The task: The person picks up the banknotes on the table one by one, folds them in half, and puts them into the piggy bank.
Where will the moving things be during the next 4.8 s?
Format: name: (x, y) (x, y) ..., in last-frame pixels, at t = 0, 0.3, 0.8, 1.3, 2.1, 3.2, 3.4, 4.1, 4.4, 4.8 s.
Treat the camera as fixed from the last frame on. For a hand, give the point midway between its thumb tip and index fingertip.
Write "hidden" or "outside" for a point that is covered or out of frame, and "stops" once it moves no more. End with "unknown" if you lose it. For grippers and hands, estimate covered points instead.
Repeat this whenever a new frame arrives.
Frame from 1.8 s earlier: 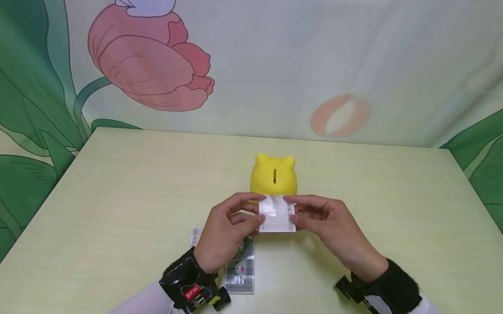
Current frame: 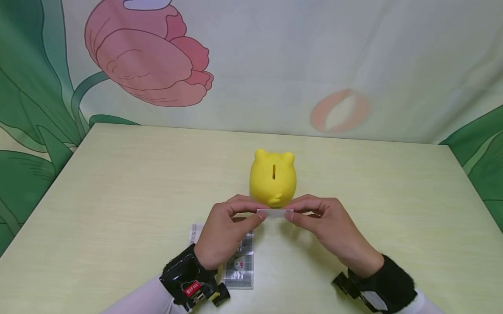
pale pink banknote: (275, 213) (276, 216) (276, 216) (275, 217) (276, 217) (275, 215) (275, 216) (276, 224) stops
left hand: (261, 206) (261, 206) (260, 205) (261, 206) (261, 207) (260, 210) (261, 211) (266, 219) (268, 220) (266, 216)
right hand: (275, 207) (275, 206) (275, 205) (275, 207) (275, 209) (275, 209) (275, 209) (270, 219) (271, 220) (273, 216)

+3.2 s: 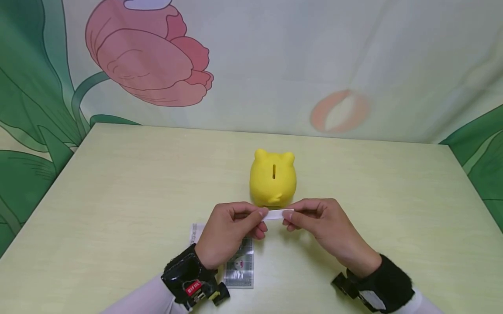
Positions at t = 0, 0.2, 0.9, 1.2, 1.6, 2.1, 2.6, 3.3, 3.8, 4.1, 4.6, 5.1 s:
pale pink banknote: (275, 215) (275, 215) (276, 224) (276, 226) (277, 223) (276, 215) (275, 214) (293, 189) (287, 169) (286, 170) (280, 168) (274, 167)
left hand: (260, 209) (261, 210) (266, 218) (268, 220) (266, 216) (261, 208) (260, 207) (260, 202) (273, 201) (271, 203) stops
right hand: (275, 209) (275, 208) (270, 218) (271, 220) (273, 216) (277, 210) (276, 212) (292, 187) (288, 167) (288, 166) (281, 159) (270, 157)

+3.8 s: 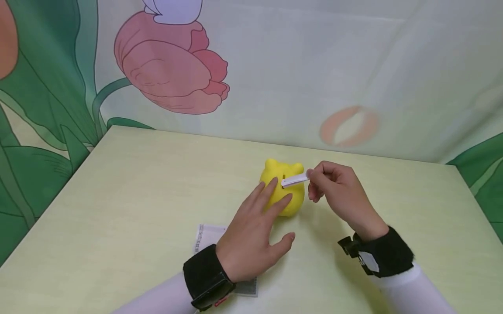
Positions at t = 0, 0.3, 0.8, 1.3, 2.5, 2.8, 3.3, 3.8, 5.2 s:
pale pink banknote: (297, 179) (296, 179) (290, 177) (284, 176) (285, 178) (285, 179) hidden hidden hidden
right hand: (298, 176) (298, 176) (292, 168) (281, 166) (277, 178) (277, 181) (276, 183) (279, 179) (279, 179)

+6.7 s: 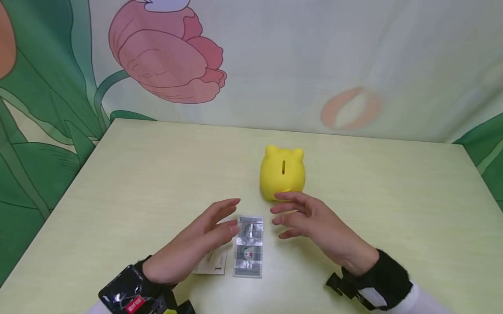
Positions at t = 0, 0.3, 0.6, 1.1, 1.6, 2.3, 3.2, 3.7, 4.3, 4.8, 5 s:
gray patterned banknote: (249, 247) (249, 247) (249, 247) (252, 249) (255, 247) (258, 245) (287, 202) (294, 195) (294, 199) (293, 209) (293, 210)
left hand: (237, 204) (233, 215) (234, 218) (234, 217) (235, 217) (241, 220) (260, 185) (268, 192) (270, 196) stops
right hand: (268, 203) (266, 219) (265, 223) (266, 225) (267, 226) (269, 224) (285, 196) (291, 193) (290, 194) stops

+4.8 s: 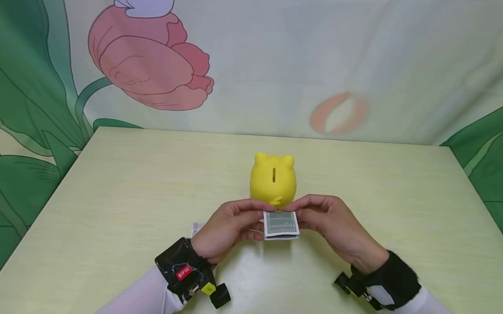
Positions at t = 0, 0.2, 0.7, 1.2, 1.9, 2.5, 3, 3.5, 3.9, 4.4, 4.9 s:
gray patterned banknote: (281, 224) (281, 225) (280, 215) (277, 214) (280, 208) (280, 216) (280, 216) (280, 213) (280, 210) stops

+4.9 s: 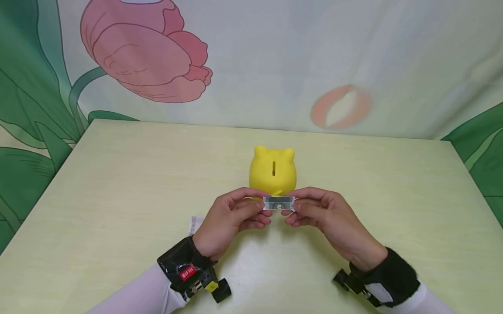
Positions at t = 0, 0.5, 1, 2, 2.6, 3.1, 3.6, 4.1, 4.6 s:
gray patterned banknote: (279, 203) (279, 205) (279, 208) (277, 213) (279, 220) (279, 218) (279, 222) (280, 218) (278, 211)
left hand: (259, 197) (260, 197) (260, 199) (267, 211) (269, 212) (268, 212) (269, 214) (269, 210) (263, 203)
right hand: (279, 197) (279, 198) (279, 200) (274, 207) (273, 213) (271, 213) (272, 217) (273, 214) (276, 211)

